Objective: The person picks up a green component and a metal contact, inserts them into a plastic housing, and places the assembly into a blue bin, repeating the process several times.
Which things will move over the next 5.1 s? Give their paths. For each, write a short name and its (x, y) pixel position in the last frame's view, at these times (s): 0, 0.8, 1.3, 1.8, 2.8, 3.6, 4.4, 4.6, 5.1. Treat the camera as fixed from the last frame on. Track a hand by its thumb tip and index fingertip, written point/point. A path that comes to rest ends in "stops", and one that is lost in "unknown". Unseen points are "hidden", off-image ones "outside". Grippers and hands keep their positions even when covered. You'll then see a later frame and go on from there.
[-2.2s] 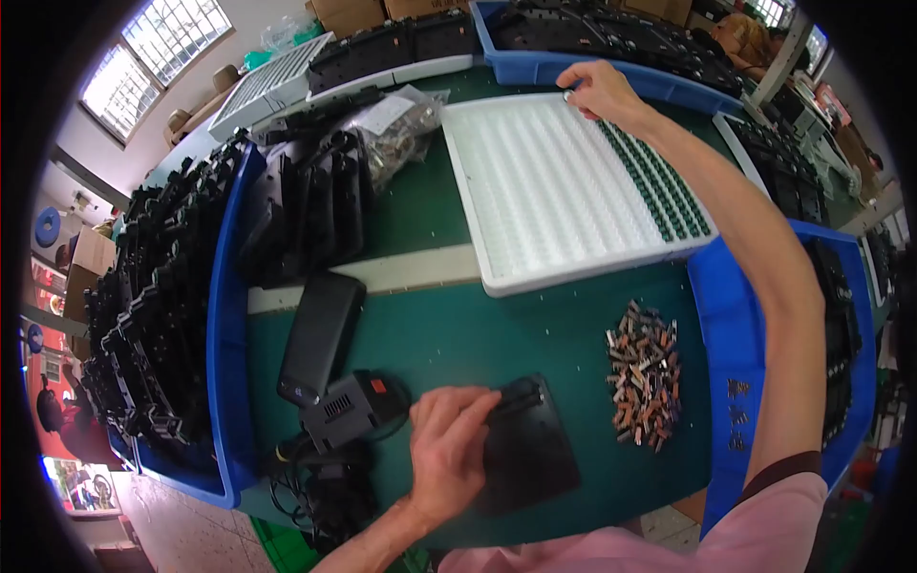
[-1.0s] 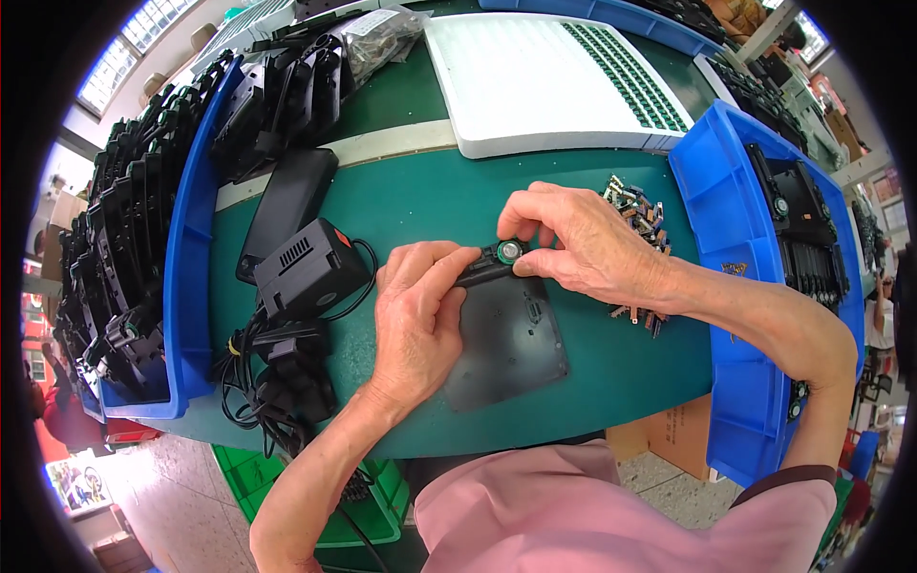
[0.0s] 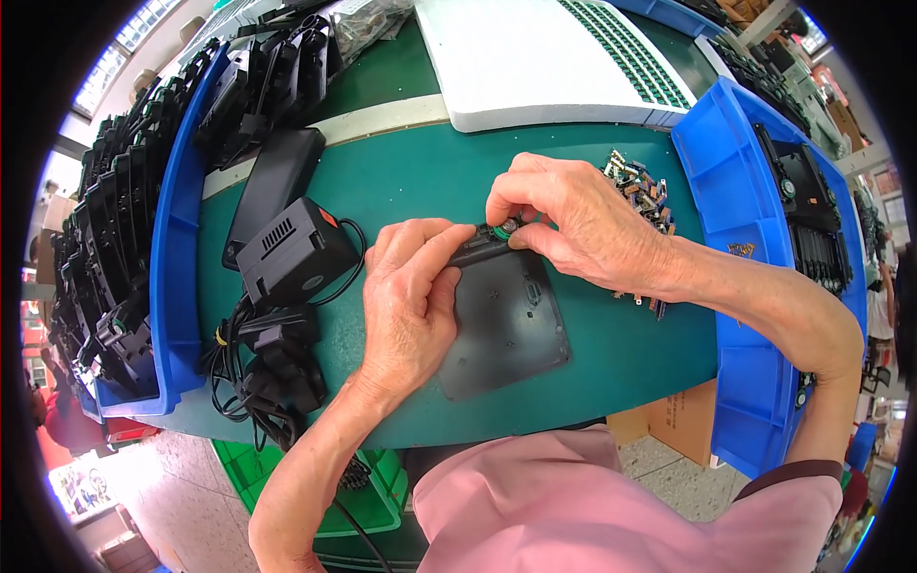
small copper metal contact: hidden hidden hidden hidden hidden (569, 227) (551, 284) (538, 288) (536, 287)
right hand: (526, 233)/(511, 219) (531, 232)/(510, 214) (540, 215)/(510, 204) (534, 224)/(515, 216) (617, 263)/(606, 249) (615, 281)/(616, 266) (566, 297)/(552, 284) (550, 298)/(539, 283) (547, 298)/(540, 283)

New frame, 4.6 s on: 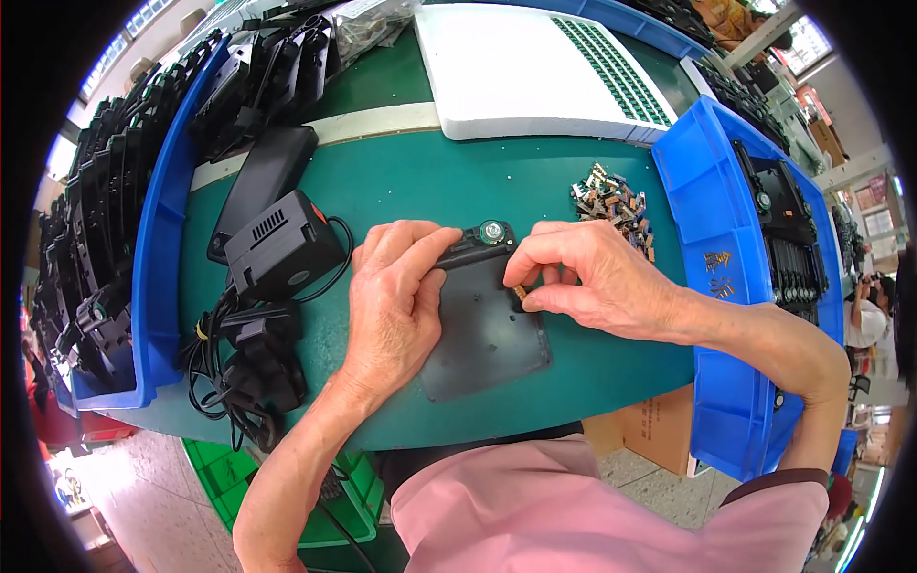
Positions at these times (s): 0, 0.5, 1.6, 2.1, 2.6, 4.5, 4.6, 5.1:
black plastic housing plate: (480, 314) (480, 313) (477, 317) (476, 324) (467, 313) (799, 268) (801, 269) hidden
small copper metal contact: (520, 292) (518, 292) (511, 298) (511, 310) (508, 305) (807, 292) (808, 293) hidden
left hand: (430, 275)/(451, 235) (431, 273)/(441, 230) (424, 274)/(436, 234) (426, 278)/(440, 243) (406, 255)/(411, 204) (373, 259)/(366, 216) (376, 260)/(370, 216) (431, 280)/(435, 225)
right hand: (532, 302)/(521, 287) (528, 303)/(522, 288) (529, 281)/(522, 256) (512, 277)/(486, 232) (514, 262)/(521, 245) (817, 293)/(824, 285) (819, 295)/(825, 287) (819, 173)/(822, 150)

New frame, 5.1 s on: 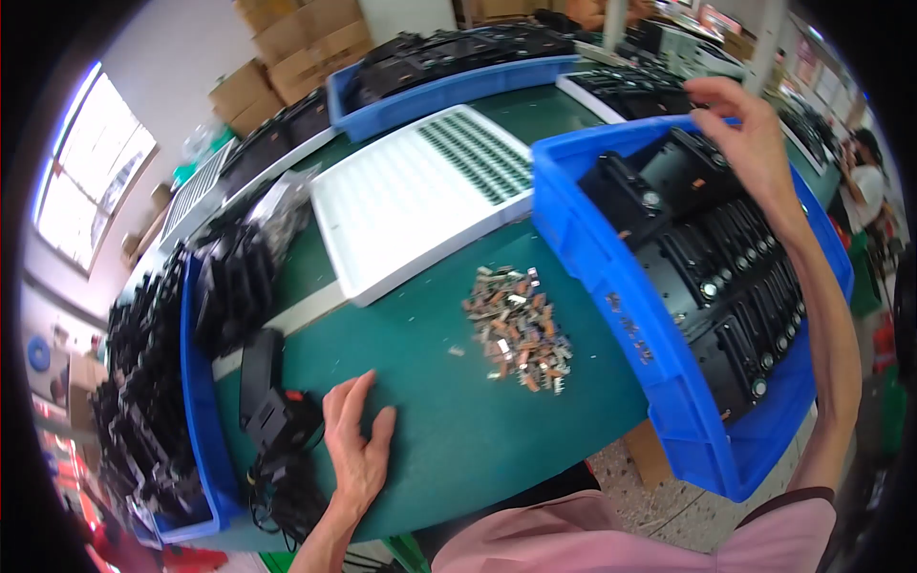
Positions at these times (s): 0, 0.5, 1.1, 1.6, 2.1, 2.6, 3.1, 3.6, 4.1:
black plastic housing plate: hidden hidden (208, 298) (209, 296) (223, 294) (231, 341) (233, 347) (277, 304) (426, 387)
left hand: (386, 415)/(371, 377) (405, 408)/(386, 377) (412, 404)/(393, 376) (409, 404)/(393, 376) (411, 405)/(391, 375) (407, 407)/(389, 377) (404, 408)/(387, 378) (402, 408)/(386, 378) (348, 404)/(325, 365)
right hand: (697, 113)/(687, 83) (282, 353)/(272, 334) (214, 298)/(226, 275) (223, 297)/(215, 286) (244, 252)/(243, 258) (241, 305)/(254, 295) (245, 326)/(257, 299) (248, 235)/(243, 221) (363, 352)/(345, 352)

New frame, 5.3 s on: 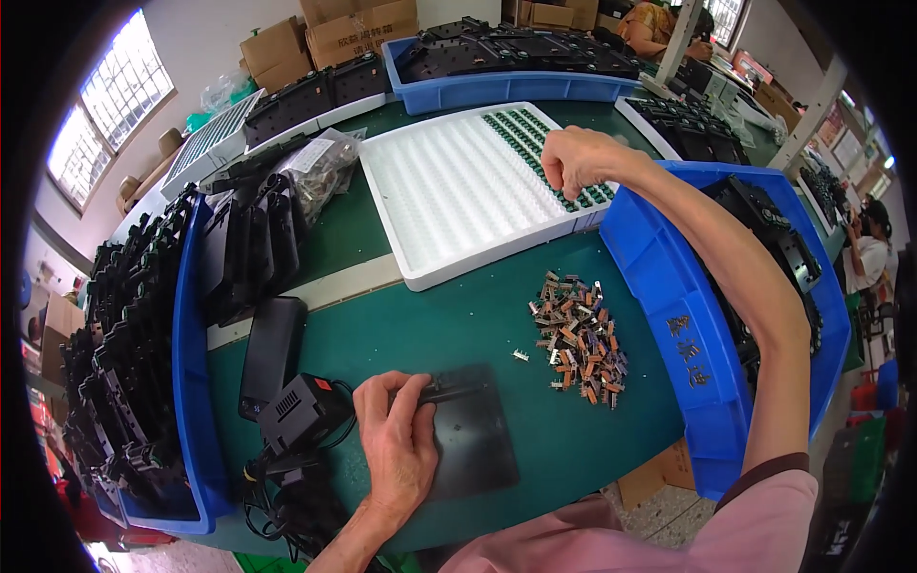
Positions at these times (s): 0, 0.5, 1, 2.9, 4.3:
round green component: hidden hidden hidden (568, 201) (478, 367)
right hand: (577, 194)/(562, 187) (582, 201)/(570, 199) (573, 198)/(563, 187) (583, 202)/(568, 203) (483, 365)/(480, 360)

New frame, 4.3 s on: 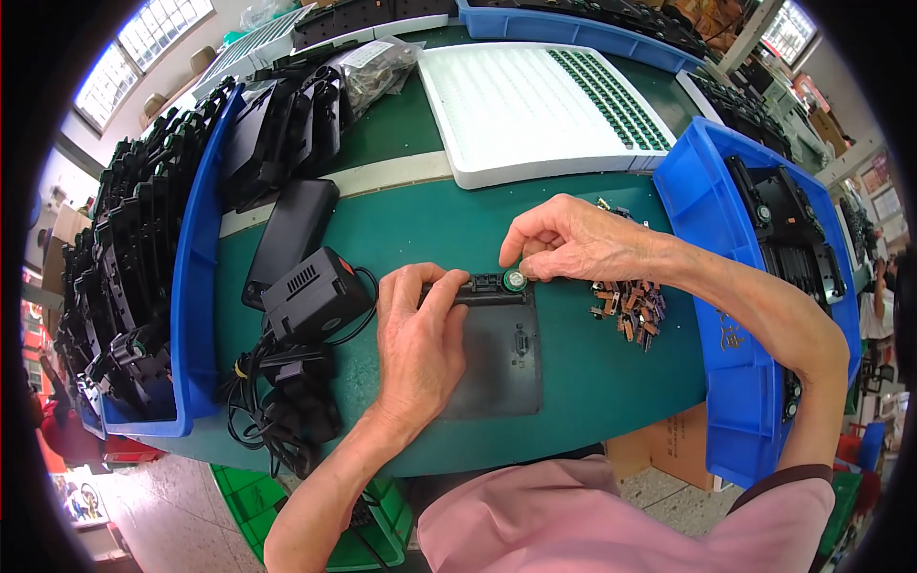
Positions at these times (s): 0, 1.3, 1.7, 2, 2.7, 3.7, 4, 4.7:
black plastic housing plate: hidden (494, 348) (494, 349) (492, 347) (477, 361) (494, 352) (492, 355) hidden
round green component: (514, 279) (514, 281) (514, 283) (511, 283) (492, 286) (509, 284) (509, 288) hidden
right hand: (522, 276)/(517, 273) (528, 292)/(528, 276) (536, 279)/(520, 259) (534, 286)/(511, 278) (505, 287)/(492, 280) (526, 286)/(516, 278) (525, 290)/(515, 278) (549, 270)/(523, 259)

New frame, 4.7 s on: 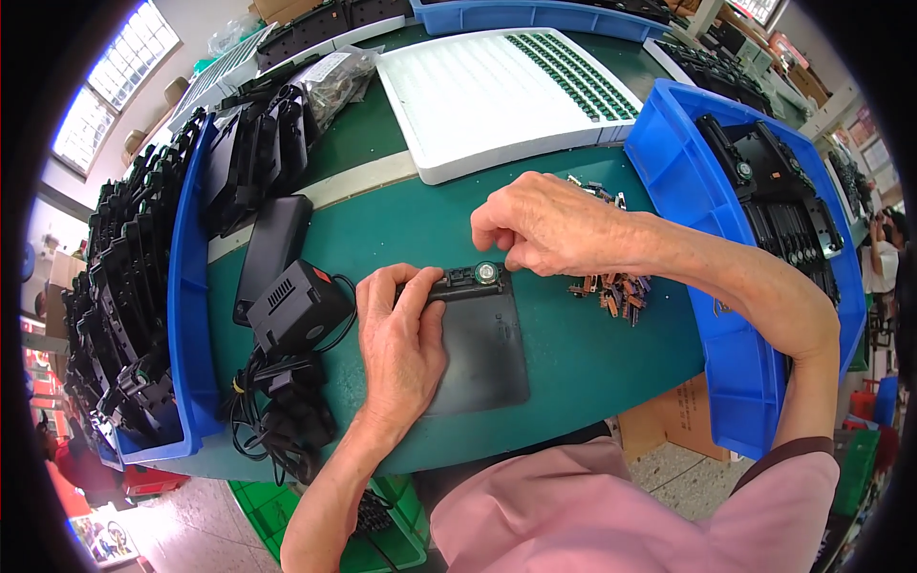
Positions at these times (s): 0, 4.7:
right hand: (522, 254)/(495, 246) (518, 333)/(514, 316)

